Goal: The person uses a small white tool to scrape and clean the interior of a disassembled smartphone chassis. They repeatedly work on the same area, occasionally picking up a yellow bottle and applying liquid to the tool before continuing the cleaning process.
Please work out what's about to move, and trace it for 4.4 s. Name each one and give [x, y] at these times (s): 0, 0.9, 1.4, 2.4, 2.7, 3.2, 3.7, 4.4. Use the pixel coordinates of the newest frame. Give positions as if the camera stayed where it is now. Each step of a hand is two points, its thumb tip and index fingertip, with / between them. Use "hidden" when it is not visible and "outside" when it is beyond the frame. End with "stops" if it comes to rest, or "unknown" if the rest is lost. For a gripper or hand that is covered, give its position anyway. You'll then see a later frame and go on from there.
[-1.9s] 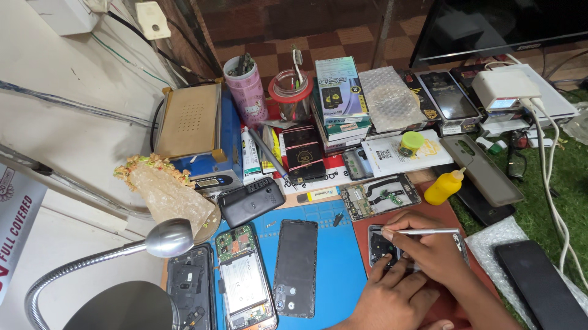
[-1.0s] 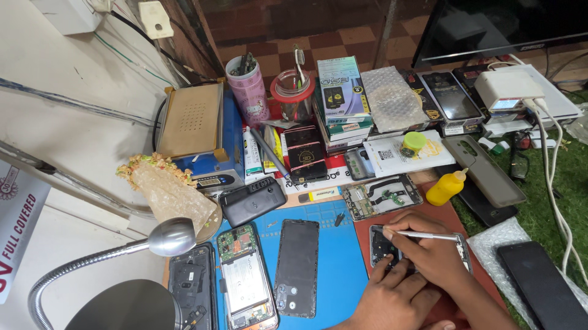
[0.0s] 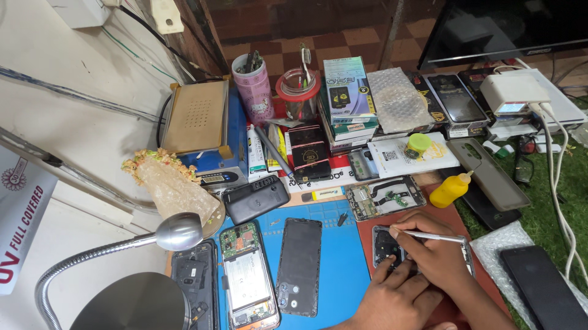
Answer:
thin silver-white scraping tool: [427, 236] [421, 238] [421, 238] [423, 239] [423, 237] [422, 234] [435, 231] [435, 222]
left hand: [449, 326]/[429, 296] [449, 326]/[428, 296] [449, 327]/[428, 297] [449, 328]/[428, 296] [449, 328]/[428, 295] [448, 327]/[428, 295] [451, 327]/[428, 295] [396, 247]/[393, 257]
right hand: [397, 234]/[398, 230] [391, 237]/[393, 235] [392, 237]/[392, 235] [392, 237]/[392, 235] [393, 236]/[391, 234] [395, 235]/[393, 232] [403, 231]/[401, 226] [406, 226]/[403, 219]

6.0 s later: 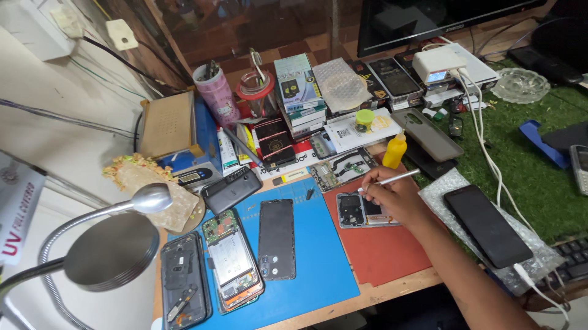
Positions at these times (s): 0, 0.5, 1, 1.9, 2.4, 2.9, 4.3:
thin silver-white scraping tool: [390, 180] [393, 176] [396, 176] [401, 190] [400, 198] [403, 198] [392, 207]
left hand: outside [388, 281]/[371, 273] [376, 257]/[363, 240] [373, 252]/[361, 223] [367, 240]/[336, 190] [363, 238]/[339, 196] [389, 267]/[366, 231]
right hand: [366, 187]/[366, 189] [369, 183]/[368, 186] [370, 181]/[369, 183] [378, 192]/[377, 187] [375, 207]/[374, 203] [378, 206]/[376, 202] [365, 207]/[372, 202]

